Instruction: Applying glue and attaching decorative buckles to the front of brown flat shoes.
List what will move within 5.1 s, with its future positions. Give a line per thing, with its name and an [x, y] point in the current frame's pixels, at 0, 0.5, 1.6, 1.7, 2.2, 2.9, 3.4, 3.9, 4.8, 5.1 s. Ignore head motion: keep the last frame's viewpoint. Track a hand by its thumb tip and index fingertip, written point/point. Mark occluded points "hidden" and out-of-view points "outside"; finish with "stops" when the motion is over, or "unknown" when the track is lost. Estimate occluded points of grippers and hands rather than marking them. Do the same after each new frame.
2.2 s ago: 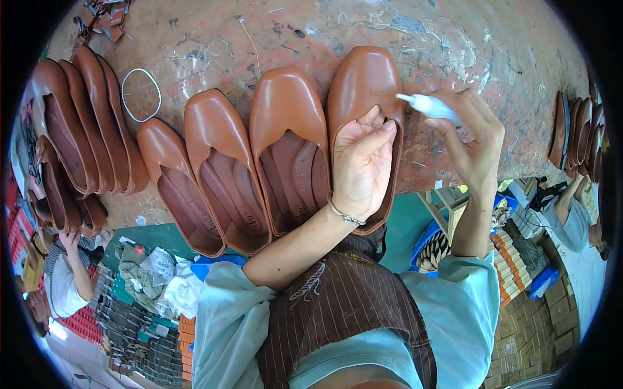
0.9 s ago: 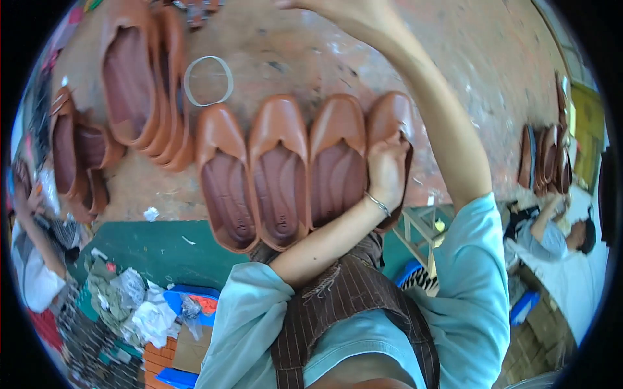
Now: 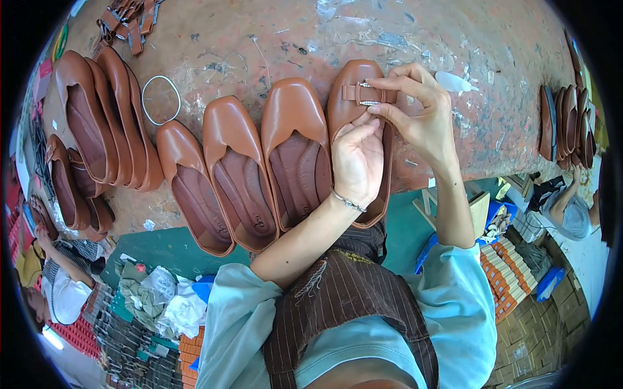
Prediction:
small white glue bottle: [454, 83] [454, 83] [454, 83] [454, 83] [454, 83] [446, 94] [348, 174] [340, 168] [352, 167] [430, 115]
brown flat shoe: [361, 138] [361, 143] [56, 177] [55, 178] [50, 190] stops
brown flat shoe: [296, 154] [296, 154] [296, 154] [296, 154] [296, 154] [301, 176] [310, 189] stops
brown strap with rhinestone buckle: hidden hidden [154, 1] [159, 0] [332, 58] stops
left hand: [371, 121]/[371, 99] [367, 93]/[370, 83] [45, 169]/[46, 169] [45, 169]/[44, 172] [312, 245]/[307, 195] [302, 157]/[289, 155] [323, 178]/[313, 172] [324, 179]/[319, 178] [324, 179]/[315, 176] [324, 180]/[314, 177]
right hand: [381, 108]/[377, 79] [380, 111]/[381, 85] [168, 43]/[157, 26] [165, 36]/[156, 20] [374, 73]/[358, 61] [431, 93]/[437, 86] [357, 174]/[357, 157] [351, 171]/[350, 154] [361, 172]/[361, 159] [416, 124]/[422, 114]

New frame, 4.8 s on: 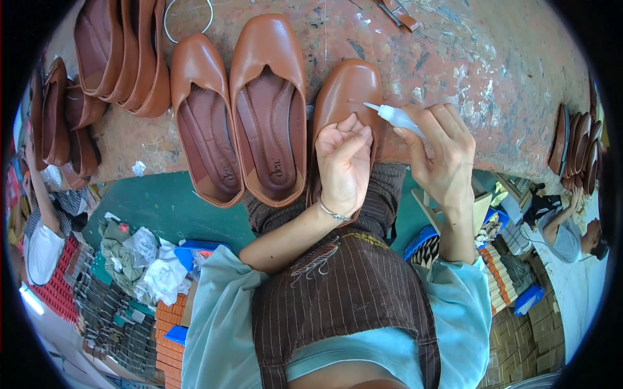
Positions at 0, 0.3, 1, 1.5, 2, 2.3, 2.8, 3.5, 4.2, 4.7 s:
small white glue bottle: [401, 119] [476, 90] [481, 77] stops
brown flat shoe: [347, 136] [348, 136] [349, 140] [347, 141] [347, 142] [346, 140] [345, 140] [375, 239] hidden [30, 142]
brown flat shoe: [268, 112] [268, 112] [268, 112] [268, 112] [268, 112] [268, 112] [268, 112] [268, 112] [268, 112] [308, 109]
brown strap with rhinestone buckle: [396, 13] [396, 13] [398, 5] [408, 78] [358, 98] [357, 98] [354, 97] [375, 266] hidden hidden
left hand: [361, 131]/[352, 126] [362, 131]/[352, 126] [354, 126]/[351, 118] [355, 123]/[354, 117] [360, 131]/[364, 94] [358, 131]/[362, 95] [354, 116]/[362, 99] [345, 259]/[387, 187] unknown
right hand: [404, 130]/[409, 114] [460, 97]/[466, 89] [404, 24]/[409, 11] [409, 91]/[421, 71] [372, 113]/[372, 85] unknown

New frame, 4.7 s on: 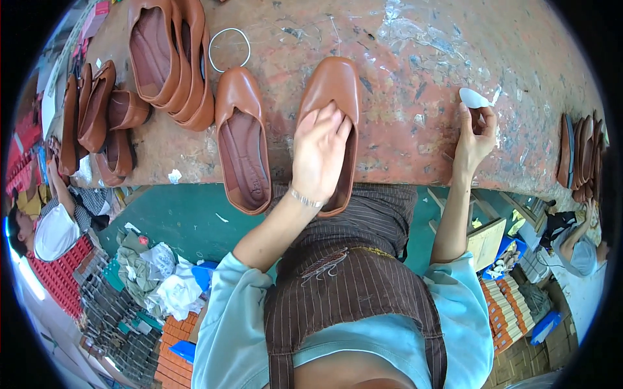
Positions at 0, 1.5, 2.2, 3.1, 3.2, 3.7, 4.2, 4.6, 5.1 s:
small white glue bottle: [473, 98] [368, 150] [372, 153] [464, 106] stops
brown flat shoe: [327, 134] [331, 175] [331, 176] [336, 178] [336, 178] [330, 173] [332, 176] [333, 177] [324, 177]
brown strap with rhinestone buckle: outside outside outside outside outside [371, 123] [347, 139] [347, 139] [329, 145]
left hand: [331, 124]/[328, 102] [350, 168]/[348, 149] [348, 169]/[345, 152] [350, 166]/[338, 173] [353, 165]/[342, 171] [339, 160]/[339, 154] [340, 161]/[343, 137] [338, 140]/[344, 127] [328, 148]/[339, 136]
right hand: [463, 105]/[478, 101] [376, 157]/[375, 144] [383, 161]/[381, 149] [282, 19]/[280, 1] [237, 4]/outside [377, 127]/[376, 116] [356, 139]/[355, 131] [355, 138]/[368, 134] [362, 166]/[372, 159]

